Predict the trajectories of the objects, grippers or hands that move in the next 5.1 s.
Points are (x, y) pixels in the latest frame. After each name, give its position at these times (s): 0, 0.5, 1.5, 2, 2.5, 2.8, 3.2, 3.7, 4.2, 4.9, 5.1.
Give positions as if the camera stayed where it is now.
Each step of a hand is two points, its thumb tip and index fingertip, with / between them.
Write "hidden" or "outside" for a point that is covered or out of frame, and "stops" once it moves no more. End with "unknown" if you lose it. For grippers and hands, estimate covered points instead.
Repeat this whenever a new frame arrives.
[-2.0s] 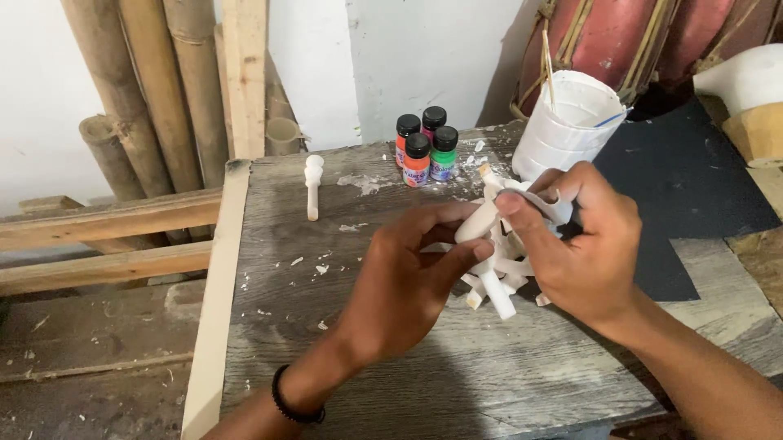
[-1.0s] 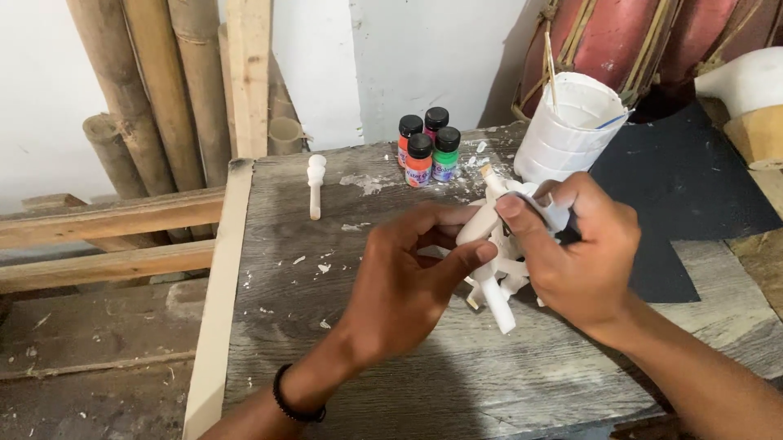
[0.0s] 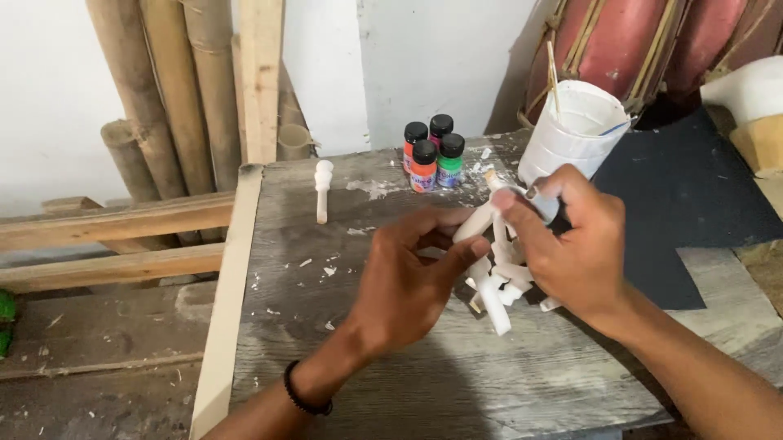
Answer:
folded gray sandpaper: (540, 204) (563, 206) (535, 233) (544, 236) (539, 213) (545, 215) (541, 237) (550, 192) (542, 200) (551, 211) (545, 215)
bent white carved arm piece: (478, 262) (480, 262) (429, 280) (437, 286) (438, 275) (445, 287) (444, 281) (462, 229) (453, 215) (447, 215) (445, 213)
left hand: (486, 246)/(483, 217) (490, 251)/(489, 220) (472, 242)/(486, 277) (479, 244)/(497, 286) (472, 235)/(495, 269) (482, 247)/(500, 283) (478, 239)/(494, 277) (445, 223)/(472, 210) (468, 229)/(462, 199) (465, 224)/(455, 243) (461, 223)/(455, 225)
right hand: (503, 195)/(547, 219) (520, 196)/(554, 222) (498, 235)/(538, 237) (504, 238)/(544, 240) (504, 218)/(545, 235) (514, 213)/(550, 226) (500, 240)/(525, 244) (509, 188)/(504, 189) (506, 190)/(513, 184) (511, 197)/(548, 210) (501, 204)/(533, 213)

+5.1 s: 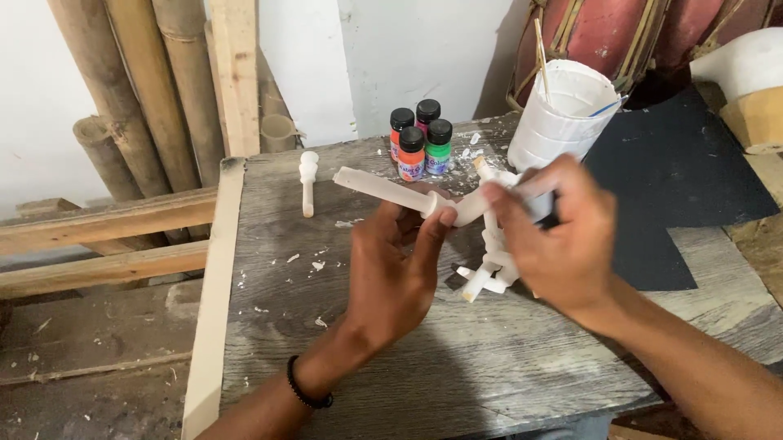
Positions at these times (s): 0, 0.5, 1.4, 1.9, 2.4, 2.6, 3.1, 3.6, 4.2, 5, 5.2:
folded gray sandpaper: (535, 203) (537, 198) (524, 212) (514, 228) (551, 199) (554, 191) (514, 183) (492, 187) (494, 187) (515, 167) (522, 164)
bent white carved arm piece: (431, 204) (427, 201) (430, 203) (430, 201) (432, 202) (431, 200) (405, 178) (322, 164) (255, 182) (273, 188) (273, 188)
left hand: (448, 214)/(442, 215) (446, 209)/(452, 205) (444, 202)/(462, 190) (446, 204)/(464, 223) (443, 201)/(465, 205) (443, 203)/(463, 221) (418, 181)/(423, 171) (342, 179)/(340, 150) (258, 192)/(271, 176) (355, 188)/(378, 179) (437, 224)/(439, 200)
right hand: (489, 192)/(522, 201) (496, 186)/(523, 200) (483, 202)/(515, 212) (475, 226)/(516, 223) (506, 185)/(536, 195) (516, 176)/(542, 182) (491, 186)/(505, 176) (485, 189)/(483, 174) (487, 191)/(491, 178) (502, 169)/(509, 163) (513, 162)/(521, 159)

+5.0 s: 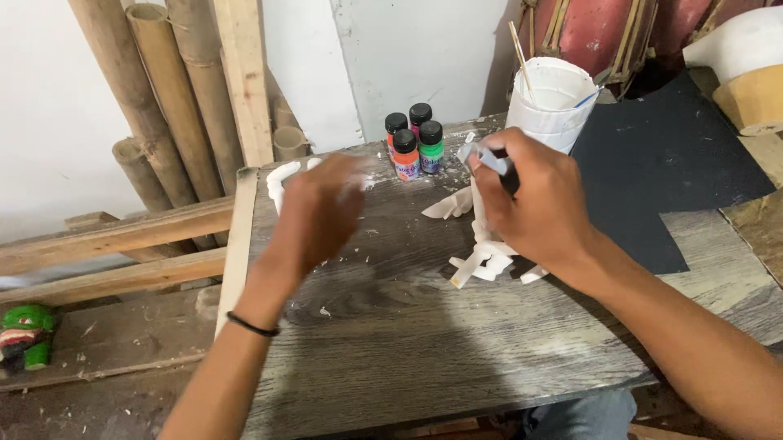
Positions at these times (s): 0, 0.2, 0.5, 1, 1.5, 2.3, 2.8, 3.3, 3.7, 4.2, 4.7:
folded gray sandpaper: (489, 158) (493, 154) (492, 156) (486, 163) (488, 155) (492, 169) (480, 185) (472, 195) (466, 212) (457, 221) (495, 173)
white carved piece with winged ornament: (453, 204) (453, 204) (453, 204) (453, 204) (430, 193) (409, 174) (412, 163) (410, 167) (392, 164) (402, 162) (425, 181)
left hand: (352, 187)/(372, 178) (427, 216)/(428, 193) (434, 226)/(437, 200) (440, 226)/(439, 198) (434, 201)/(430, 184) (381, 166)/(380, 131) (387, 160)/(383, 121) (413, 182)/(401, 132) (380, 164)/(388, 138) (414, 178)/(412, 146) (426, 188)/(434, 171)
right hand: (477, 160)/(484, 154) (485, 153)/(493, 149) (485, 155)/(489, 149) (488, 170)/(489, 153) (491, 159)/(492, 150) (466, 172)/(473, 142) (441, 194)/(447, 169) (435, 196)/(453, 180) (427, 218)/(435, 190) (424, 233)/(435, 203) (468, 168)/(490, 165)

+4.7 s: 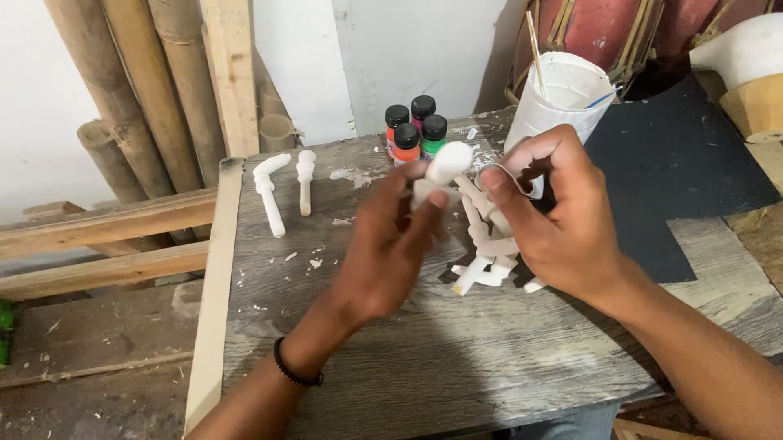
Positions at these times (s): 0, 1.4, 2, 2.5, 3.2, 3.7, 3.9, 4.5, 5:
folded gray sandpaper: (519, 182) (505, 195) (524, 186) (511, 192) (521, 183) (527, 190) (542, 181) (541, 179) (515, 193)
white carved piece with winged ornament: (437, 186) (453, 211) stops
left hand: (442, 196)/(448, 176) (467, 219)/(476, 191) (468, 224)/(480, 192) (468, 225)/(475, 195) (472, 228)/(477, 179) (471, 227)/(476, 179) (473, 228)/(480, 190) (475, 231)/(485, 192) (472, 229)/(481, 182)
right hand: (490, 175)/(513, 173) (475, 201)/(482, 169) (492, 180)/(488, 170) (468, 196)/(480, 181) (481, 179)/(481, 160) (479, 184)/(489, 164) (503, 166)/(484, 162) (500, 165)/(486, 174) (482, 193)/(487, 171)

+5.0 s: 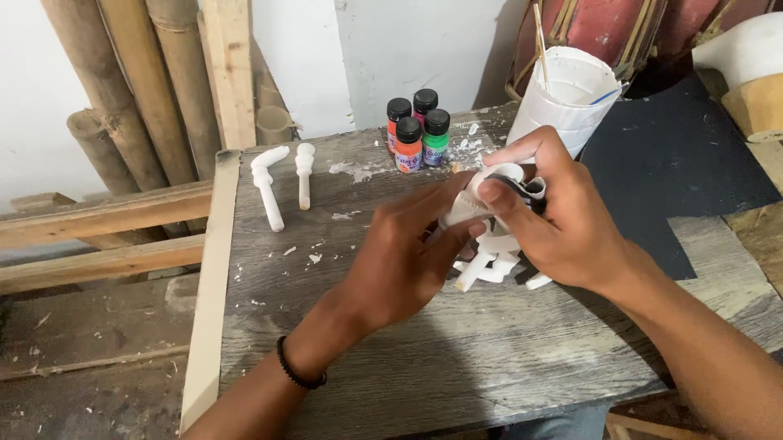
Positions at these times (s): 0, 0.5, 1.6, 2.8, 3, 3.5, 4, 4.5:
folded gray sandpaper: (524, 188) (526, 188) (527, 181) (534, 183) (538, 178) (552, 181) (548, 192) (567, 184)
left hand: (481, 225)/(491, 176) (478, 227)/(489, 183) (479, 225)/(488, 189) (475, 224)/(484, 207) (472, 224)/(481, 210) (481, 227)/(484, 223) (480, 224)/(493, 188) (482, 229)/(495, 176)
right hand: (490, 188)/(495, 166) (481, 187)/(498, 167) (492, 184)/(499, 164) (507, 173)/(492, 165) (495, 175)/(486, 162) (518, 160)/(490, 160) (497, 186)/(481, 155) (516, 171)/(486, 163)

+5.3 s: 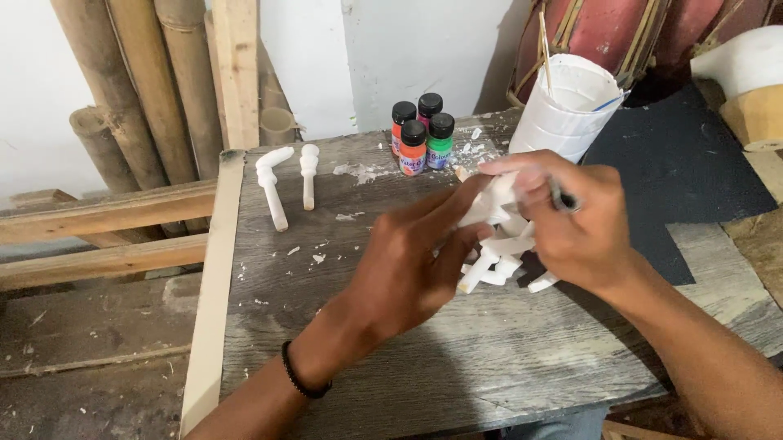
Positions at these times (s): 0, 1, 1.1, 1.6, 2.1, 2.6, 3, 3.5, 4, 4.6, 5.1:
folded gray sandpaper: (560, 197) (541, 182) (543, 183) (543, 193) (555, 180) (571, 193) (602, 166) (592, 173) (563, 183) (562, 180) (554, 157)
white carved piece with winged ornament: (483, 204) (473, 194) (473, 195) (478, 211) (489, 210) (490, 211) (499, 209) (495, 198) (492, 191) (490, 194) (477, 190)
left hand: (485, 231)/(494, 174) (488, 218)/(491, 183) (486, 215)/(491, 181) (489, 225)/(502, 229) (495, 242)/(492, 180) (504, 239)/(509, 182) (498, 240)/(498, 184) (487, 223)/(490, 177) (441, 211)/(485, 174) (442, 210)/(482, 177) (446, 199)/(460, 155)
right hand: (522, 174)/(487, 168) (510, 168)/(490, 143) (508, 173)/(488, 136) (503, 186)/(495, 159) (519, 163)/(496, 176) (530, 170)/(506, 165) (557, 137)/(509, 175) (547, 157)/(499, 165) (537, 157)/(547, 214) (524, 156)/(535, 203) (532, 162)/(503, 148)

